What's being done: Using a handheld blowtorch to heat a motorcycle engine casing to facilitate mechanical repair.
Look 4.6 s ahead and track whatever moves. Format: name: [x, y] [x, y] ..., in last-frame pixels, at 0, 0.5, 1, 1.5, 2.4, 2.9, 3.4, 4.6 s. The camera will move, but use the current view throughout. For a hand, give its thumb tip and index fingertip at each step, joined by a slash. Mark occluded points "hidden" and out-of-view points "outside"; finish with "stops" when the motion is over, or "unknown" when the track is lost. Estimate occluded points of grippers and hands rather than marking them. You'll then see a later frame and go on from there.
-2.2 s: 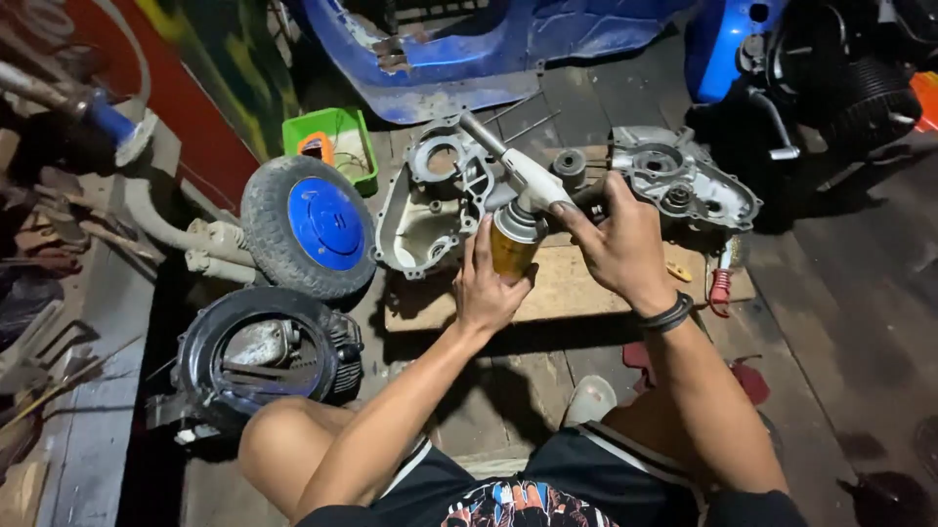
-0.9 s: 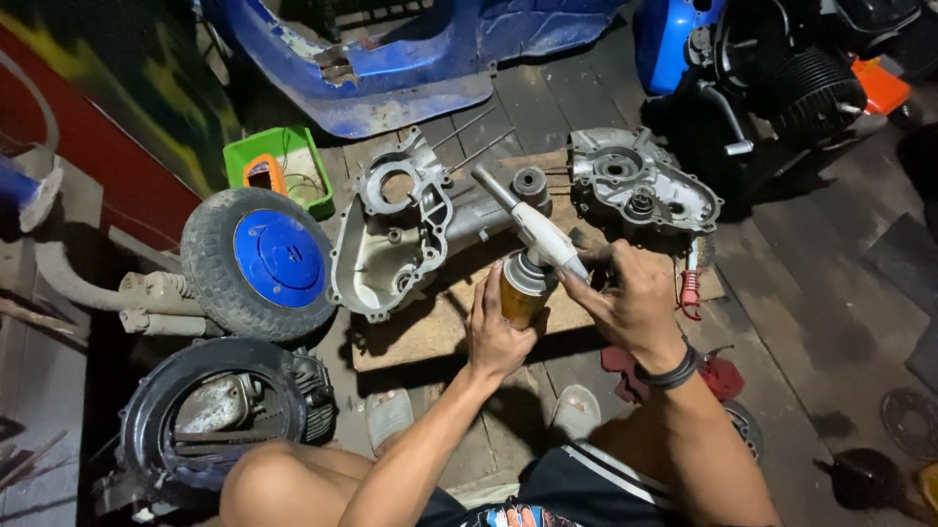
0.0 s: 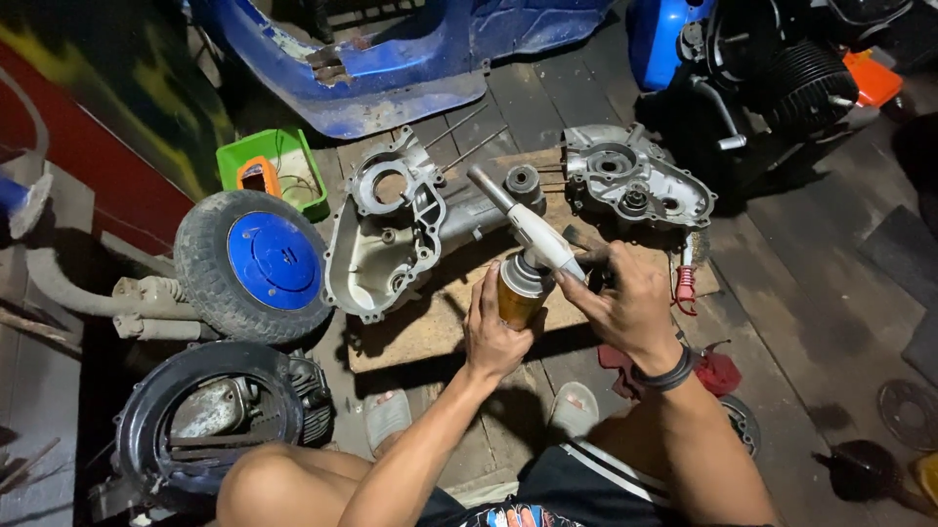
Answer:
blowtorch with yellow-green gas canister: [525, 274] [526, 275] [527, 275] [528, 289] [506, 271] [505, 270] [527, 293] [554, 296]
small dark blue lighter: hidden hidden [598, 257] [617, 259] hidden hidden hidden [582, 191]
left hand: [538, 312]/[495, 265] [543, 311]/[496, 266] [541, 316]/[496, 271] [550, 339]/[498, 276] [534, 312]/[478, 261] [533, 313]/[479, 263] [555, 343]/[503, 271] [586, 345]/[551, 273]
right hand: [557, 268]/[577, 260] [558, 270]/[578, 262] [566, 274]/[579, 262] [618, 221]/[613, 192] [534, 266]/[542, 261] [535, 267]/[542, 259] [611, 223]/[605, 227] [595, 160]/[583, 185]

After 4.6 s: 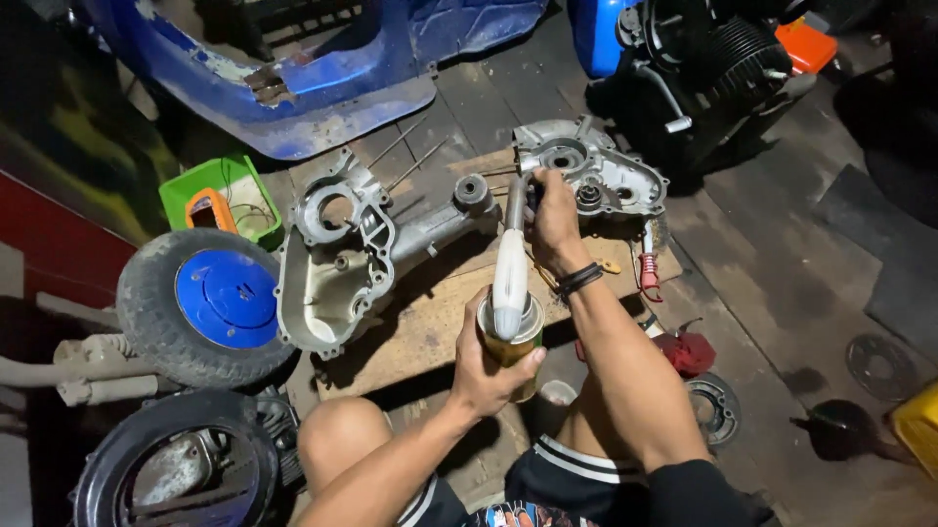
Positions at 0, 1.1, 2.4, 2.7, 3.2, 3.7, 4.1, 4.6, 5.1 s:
small dark blue lighter: [532, 196] [536, 198] [537, 200] [538, 198] [538, 199] [538, 200] [538, 201] [553, 216] [538, 219]
left hand: [547, 360]/[504, 289] [551, 338]/[513, 275] [554, 348]/[513, 286] [556, 347]/[513, 286] [556, 350]/[515, 288] [554, 348]/[512, 288] [554, 350]/[513, 288] [530, 360]/[535, 325] [524, 359]/[525, 321]
right hand: [541, 165]/[532, 190] [541, 177]/[530, 194] [537, 186]/[527, 202] [541, 170]/[529, 193] [537, 169]/[520, 199] [537, 170]/[523, 197] [543, 182]/[534, 200] [557, 194]/[552, 177] [540, 199]/[540, 186]

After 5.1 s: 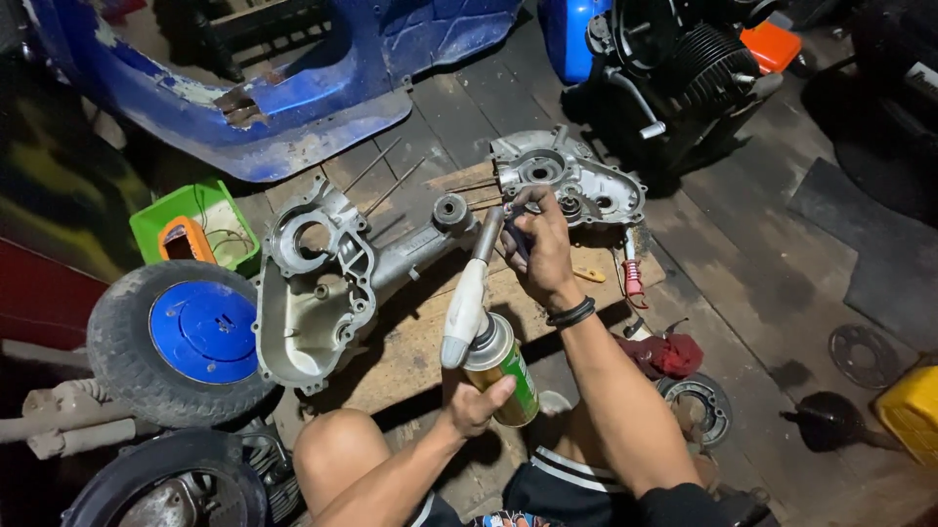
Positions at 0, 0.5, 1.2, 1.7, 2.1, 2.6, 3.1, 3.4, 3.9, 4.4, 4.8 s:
blowtorch with yellow-green gas canister: [485, 337] [488, 336] [494, 339] [494, 340] [495, 341] [494, 337] [499, 310] [497, 265] [552, 268] stops
small dark blue lighter: [519, 239] [520, 237] [519, 242] [515, 244] [515, 242] [525, 242] [525, 244] [515, 248] [500, 256] [485, 263] [459, 246]
left hand: [512, 382]/[512, 342] [514, 381]/[519, 351] [519, 380]/[495, 324] [518, 380]/[497, 329] [520, 381]/[496, 328] [525, 371]/[479, 314] [535, 351]/[485, 291] [527, 304]/[467, 256] [506, 270]/[514, 244] [482, 263]/[488, 236] [467, 245]/[473, 242]
right hand: [519, 219]/[518, 206] [523, 218]/[527, 204] [523, 220]/[518, 198] [520, 220]/[520, 210] [520, 225]/[515, 205] [532, 216]/[534, 204] [501, 247]/[506, 228] [521, 286]/[497, 258] [556, 291]/[516, 273] [540, 288]/[535, 249] [544, 288]/[560, 231]

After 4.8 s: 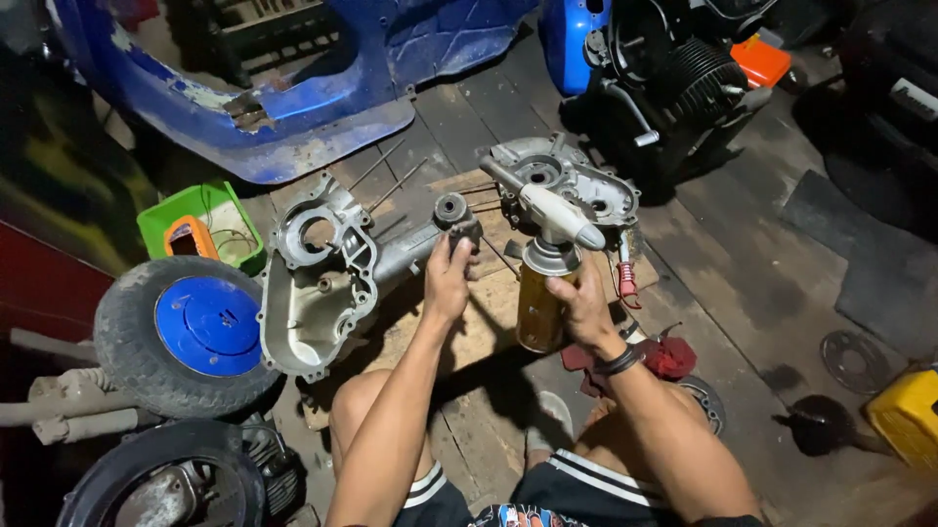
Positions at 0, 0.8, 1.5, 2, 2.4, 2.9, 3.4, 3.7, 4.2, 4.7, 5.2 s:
blowtorch with yellow-green gas canister: [551, 256] [534, 313] [525, 322] [521, 321] [529, 319] [526, 292] [516, 284] [507, 288] [480, 298] [441, 295] [419, 289]
small dark blue lighter: [459, 242] [437, 246] hidden hidden [432, 261] [471, 293] hidden hidden hidden hidden hidden
left hand: [467, 241]/[472, 239] [428, 219]/[452, 244] [433, 231]/[445, 255] [432, 232]/[442, 256] [417, 251]/[441, 280] [477, 304]/[470, 290] [472, 313]/[470, 315] [462, 314]/[462, 310] [479, 320]/[446, 289] [460, 315]/[431, 285] [442, 306]/[409, 277]
right hand: [539, 280]/[556, 228] [514, 344]/[540, 296] [508, 352]/[531, 298] [509, 355]/[530, 302] [510, 348]/[538, 298] [510, 316]/[536, 281] [499, 310]/[522, 276] [492, 313]/[518, 275] [469, 314]/[492, 280] [449, 335]/[460, 270] [434, 338]/[441, 268]

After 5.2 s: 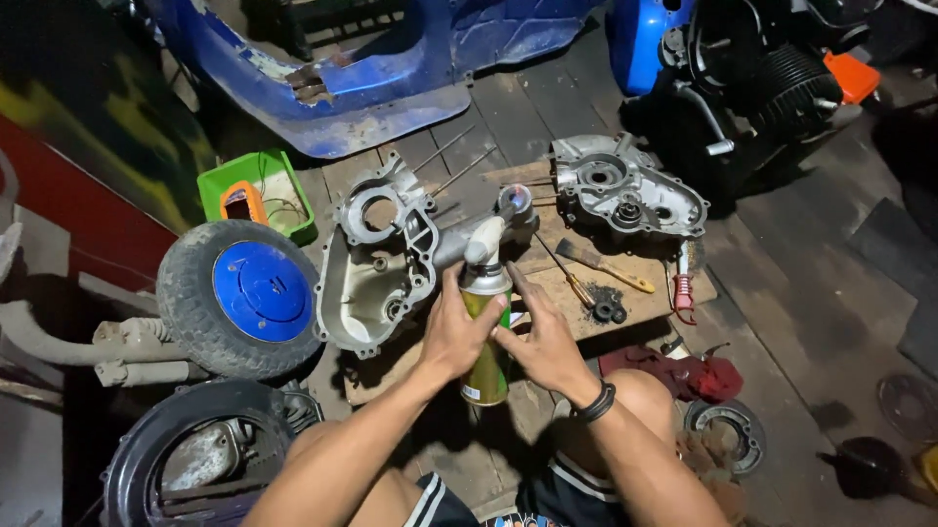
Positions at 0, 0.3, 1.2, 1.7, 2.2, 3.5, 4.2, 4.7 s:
left hand: [510, 302]/[474, 268] [508, 291]/[470, 260] [518, 309]/[478, 273] [513, 301]/[473, 271] [512, 296]/[474, 266] [510, 283]/[473, 259] [511, 285]/[471, 261] [511, 291]/[471, 265]

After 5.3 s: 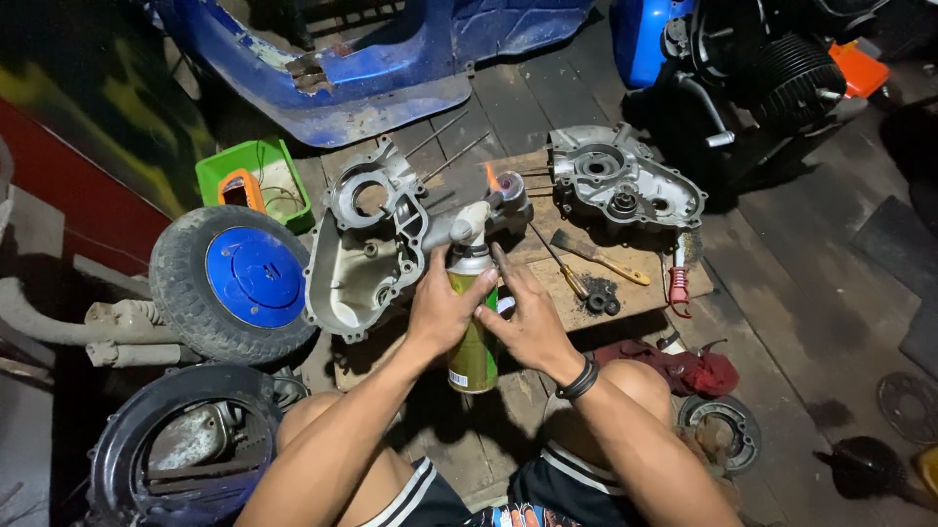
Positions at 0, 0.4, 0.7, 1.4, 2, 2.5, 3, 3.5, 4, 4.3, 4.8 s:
left hand: [497, 278]/[459, 249] [503, 277]/[465, 249] [504, 278]/[466, 247] [508, 275]/[471, 246] [508, 268]/[472, 242] [508, 263]/[475, 241] [505, 259]/[473, 239] [501, 254]/[469, 235] stops
right hand: [478, 313]/[489, 242] [480, 313]/[493, 241] [482, 314]/[497, 243] [487, 308]/[503, 237] [490, 303]/[508, 237] [490, 298]/[508, 231] [486, 300]/[506, 232] [484, 295]/[503, 231] [480, 298]/[497, 235] stops

